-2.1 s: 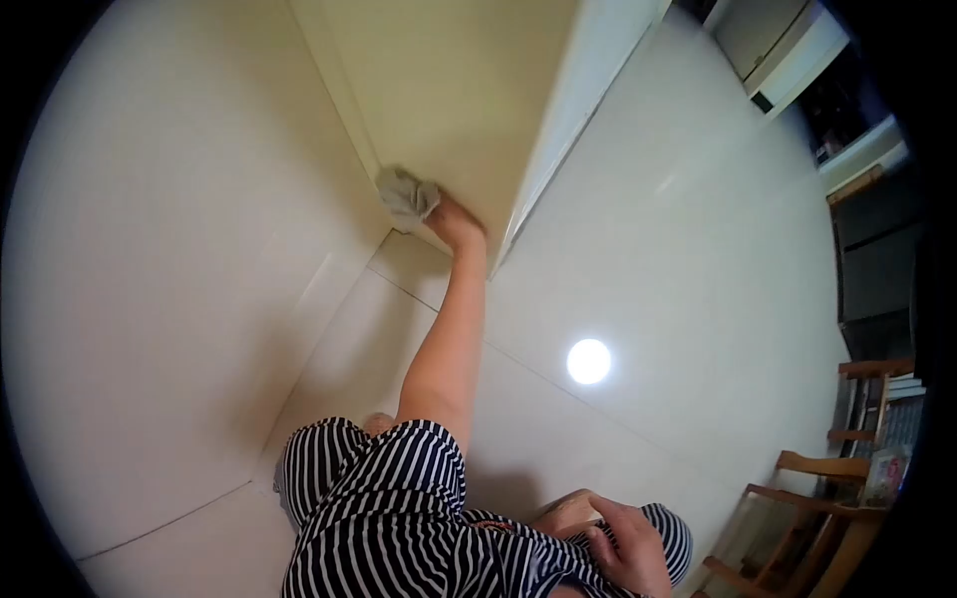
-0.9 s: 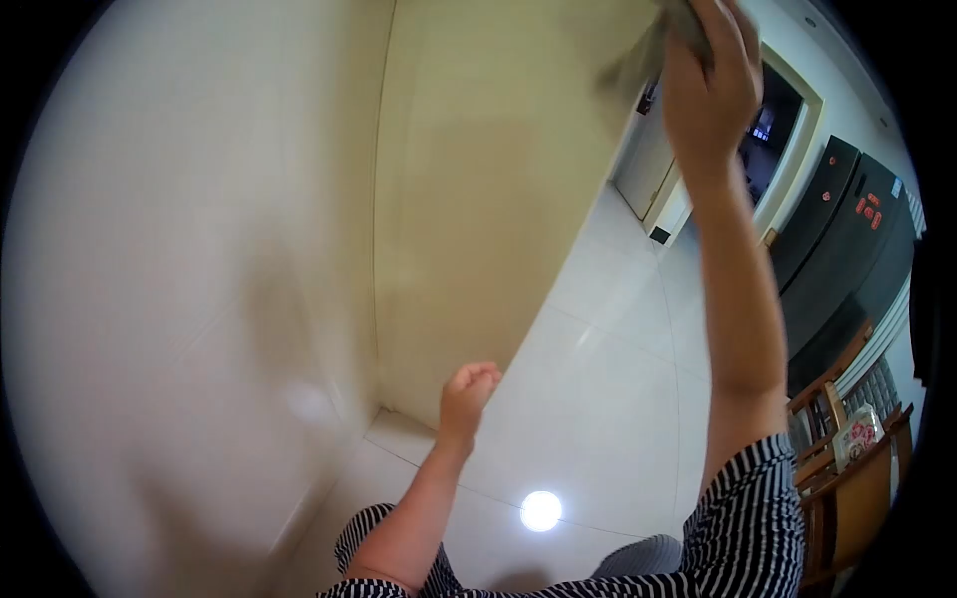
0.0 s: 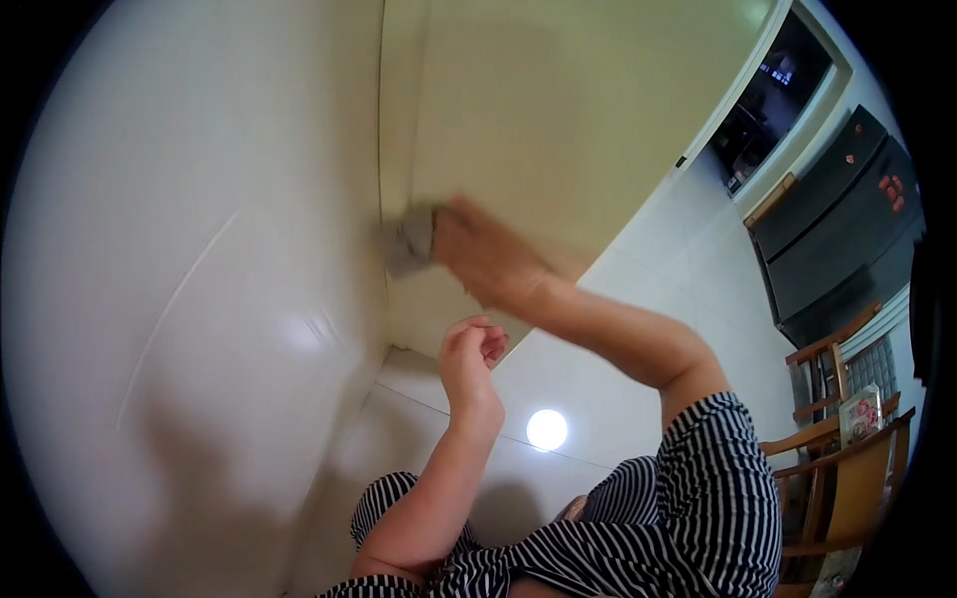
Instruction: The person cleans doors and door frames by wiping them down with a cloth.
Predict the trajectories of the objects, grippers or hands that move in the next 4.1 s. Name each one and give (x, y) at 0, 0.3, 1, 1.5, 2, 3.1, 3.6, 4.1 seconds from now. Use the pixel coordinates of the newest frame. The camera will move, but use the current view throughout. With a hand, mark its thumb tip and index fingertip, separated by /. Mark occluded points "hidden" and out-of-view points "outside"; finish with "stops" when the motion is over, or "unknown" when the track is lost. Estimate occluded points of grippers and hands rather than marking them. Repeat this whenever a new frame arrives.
gray cleaning cloth: (411, 239) (440, 317) (437, 306) (434, 297) outside (378, 131) (393, 153) hidden
left hand: (482, 333)/(488, 321) (466, 339)/(468, 329) unknown
right hand: (466, 259)/(459, 246) (481, 321)/(466, 308) unknown

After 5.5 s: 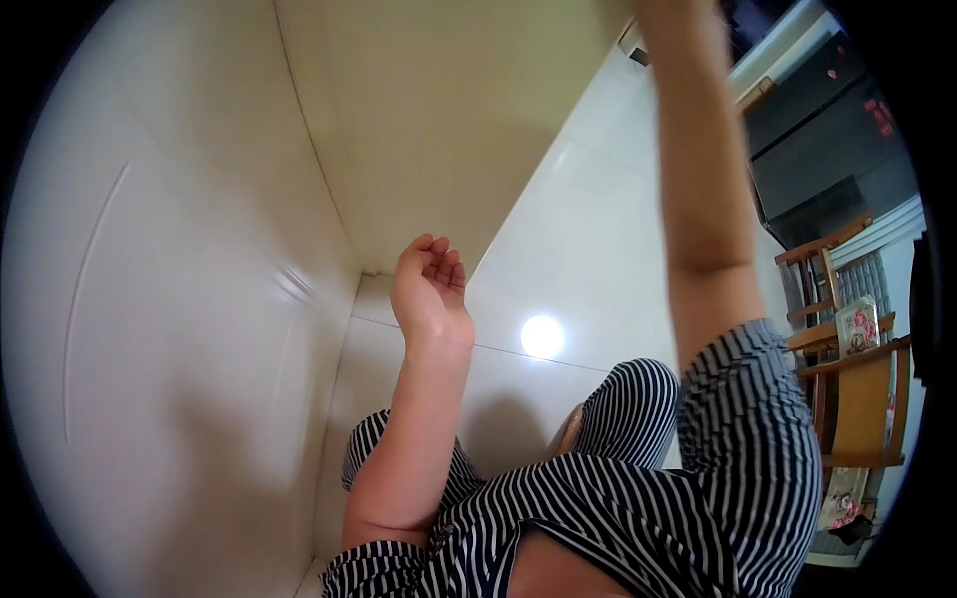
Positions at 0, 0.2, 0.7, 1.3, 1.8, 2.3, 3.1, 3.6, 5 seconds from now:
gray cleaning cloth: hidden (565, 51) (512, 202) hidden (451, 242) hidden (378, 246) hidden (306, 63)
left hand: (426, 252)/(428, 239) (432, 253)/(433, 238) (439, 254)/(438, 242) (442, 252)/(445, 239) (427, 261)/(420, 247) (419, 253)/(426, 245) (339, 282)/(360, 252) unknown

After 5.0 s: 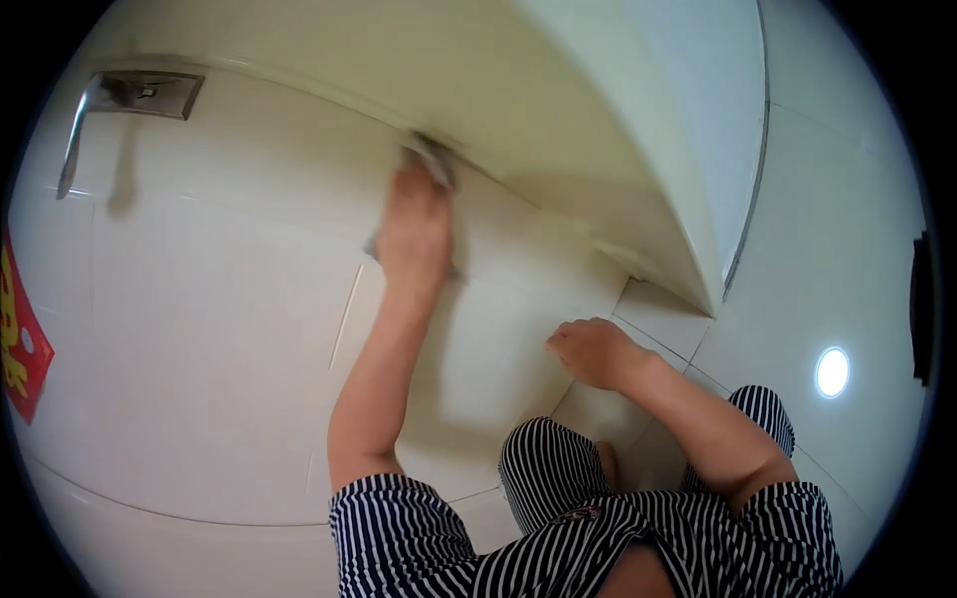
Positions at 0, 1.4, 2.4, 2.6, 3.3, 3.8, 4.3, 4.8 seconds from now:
gray cleaning cloth: (428, 164) (396, 187) (602, 257) (623, 278) (557, 232) (210, 114) (549, 143) (637, 262)
left hand: (434, 204)/(439, 180) (378, 224)/(378, 191) (600, 289)/(604, 266) (615, 298)/(621, 281) (547, 268)/(558, 244) (206, 99)/(185, 101) (572, 186)/(562, 150) (624, 279)/(634, 264)
right hand: (571, 355)/(562, 352) (597, 380)/(600, 381) (645, 424)/(644, 401) (656, 437)/(655, 406) (601, 427)/(600, 407) (599, 400)/(594, 374) (621, 403)/(616, 385) (660, 437)/(662, 412)

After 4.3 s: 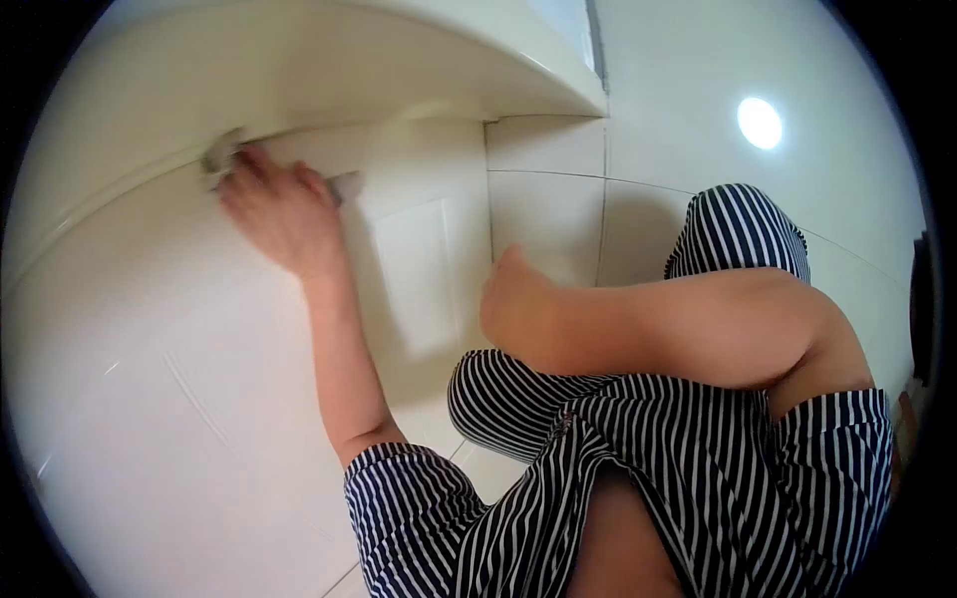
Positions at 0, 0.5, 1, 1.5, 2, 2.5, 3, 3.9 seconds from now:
gray cleaning cloth: (232, 157) (471, 141) (307, 158) (45, 365) (188, 202) (319, 202) hidden (208, 375)
left hand: (296, 165)/(249, 148) (470, 168)/(469, 146) (330, 201)/(313, 169) (45, 353)/(28, 362) (227, 224)/(202, 206) (333, 243)/(315, 215) unknown
right hand: (539, 335)/(522, 312) (610, 347)/(595, 311) (515, 336)/(512, 330) (493, 342)/(488, 330) (466, 477)/(453, 447) (426, 457)/(428, 437) (440, 432)/(447, 419) (458, 395)/(461, 386)

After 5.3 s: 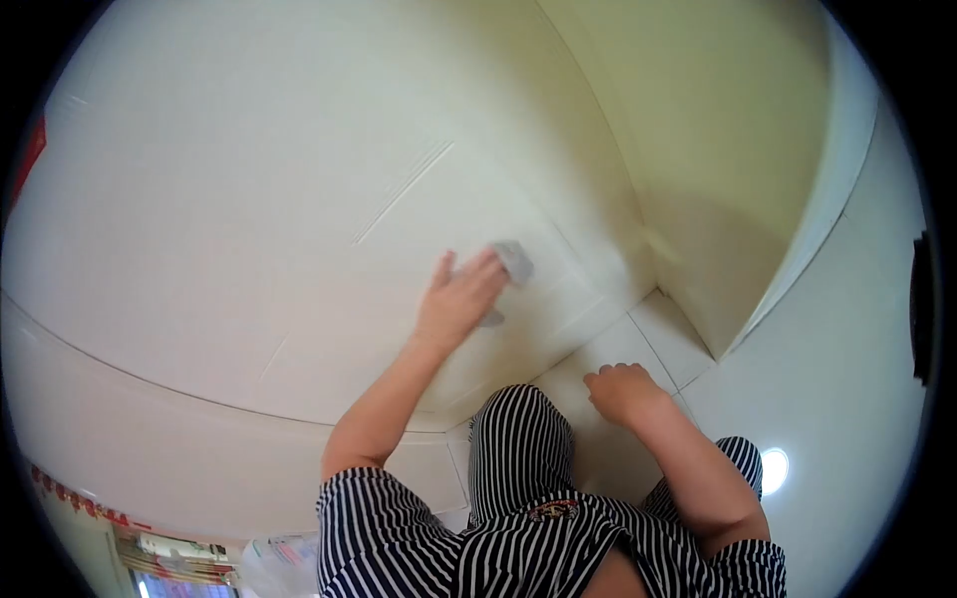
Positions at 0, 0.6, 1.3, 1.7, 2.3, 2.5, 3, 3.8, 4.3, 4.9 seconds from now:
gray cleaning cloth: (508, 266) (59, 164) (483, 259) (510, 230) hidden hidden hidden hidden (572, 167) outside
left hand: (488, 296)/(507, 277) (43, 164)/(44, 165) (476, 279)/(476, 276) (512, 262)/(512, 249) (537, 268)/(517, 237) (545, 273)/(525, 238) (543, 274)/(537, 243) unknown
right hand: (605, 397)/(599, 391) (591, 399)/(594, 390) (585, 394)/(588, 386) (487, 289)/(458, 247) (381, 182)/(347, 131) (383, 180)/(349, 130) (410, 230)/(378, 172) (577, 405)/(567, 390) (597, 445)/(567, 387) (586, 385)/(580, 380)

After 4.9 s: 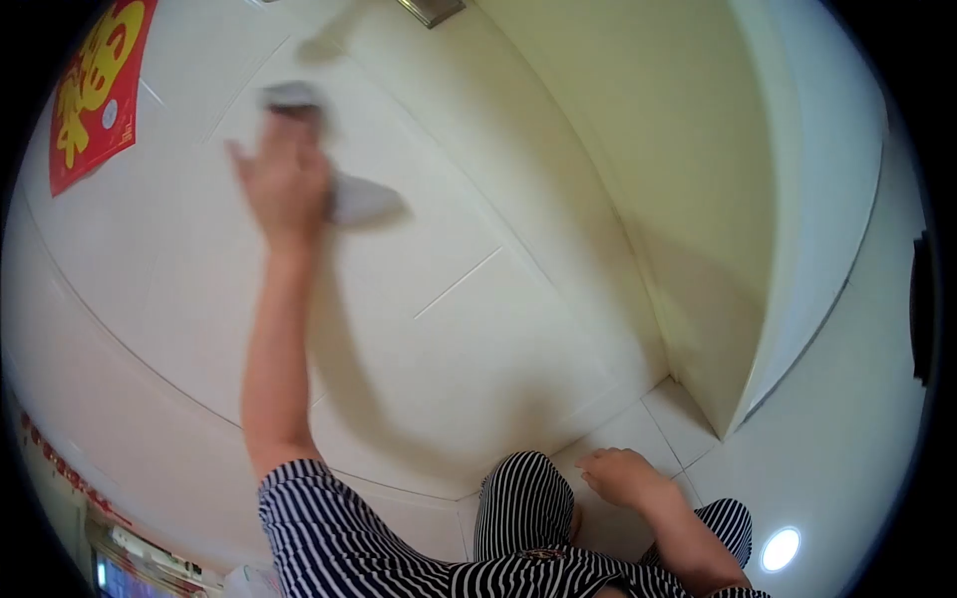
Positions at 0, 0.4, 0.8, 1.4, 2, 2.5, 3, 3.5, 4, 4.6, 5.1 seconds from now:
gray cleaning cloth: (317, 149) (177, 198) (281, 212) (566, 281) (184, 162) (325, 198) (501, 415) (479, 462) (471, 476) (451, 450) (135, 125)
left hand: (301, 147)/(298, 121) (164, 185)/(150, 169) (223, 157)/(209, 134) (543, 313)/(560, 289) (170, 128)/(144, 121) (317, 205)/(308, 179) (485, 396)/(494, 375) (427, 433)/(462, 423) (458, 444)/(478, 442) (423, 434)/(448, 428) (329, 413)/(301, 404)
right hand: (591, 477)/(588, 473) (573, 485)/(568, 475) (557, 533)/(553, 525) (524, 542)/(518, 530) (443, 548)/(444, 539) (492, 564)/(496, 554) (499, 431)/(515, 411) (490, 427)/(478, 432) (460, 444)/(468, 436) (453, 442)/(465, 420) (139, 149)/(146, 106)

